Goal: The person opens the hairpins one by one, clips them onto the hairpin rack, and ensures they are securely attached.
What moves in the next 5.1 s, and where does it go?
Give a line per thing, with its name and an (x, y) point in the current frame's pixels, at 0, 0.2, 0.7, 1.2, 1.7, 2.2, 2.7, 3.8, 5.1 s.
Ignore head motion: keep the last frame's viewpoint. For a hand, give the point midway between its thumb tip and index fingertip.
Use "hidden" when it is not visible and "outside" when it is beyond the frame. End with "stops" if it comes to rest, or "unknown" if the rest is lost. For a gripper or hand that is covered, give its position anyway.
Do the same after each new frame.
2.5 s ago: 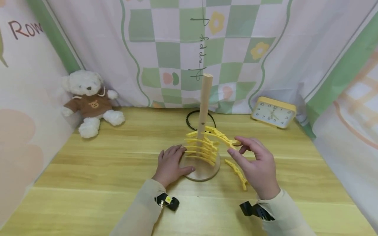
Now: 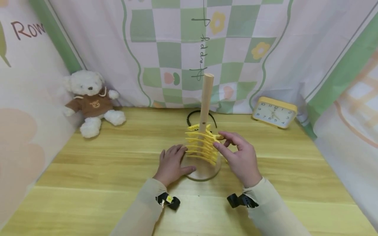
yellow hair clip: (238, 172) (238, 172) (238, 172) (238, 172) (239, 173) (239, 173) (250, 174) (242, 139) hidden
right hand: (223, 139) (224, 139) (240, 147) (251, 163) (254, 180) (257, 182) (263, 184) (261, 152) unknown

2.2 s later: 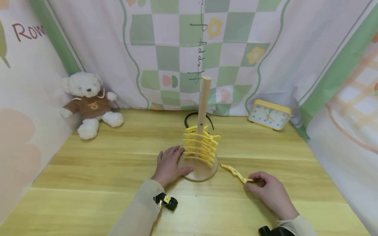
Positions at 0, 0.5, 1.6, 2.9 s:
yellow hair clip: (236, 172) (246, 174) (238, 140) hidden
right hand: (253, 181) (259, 184) (256, 152) unknown

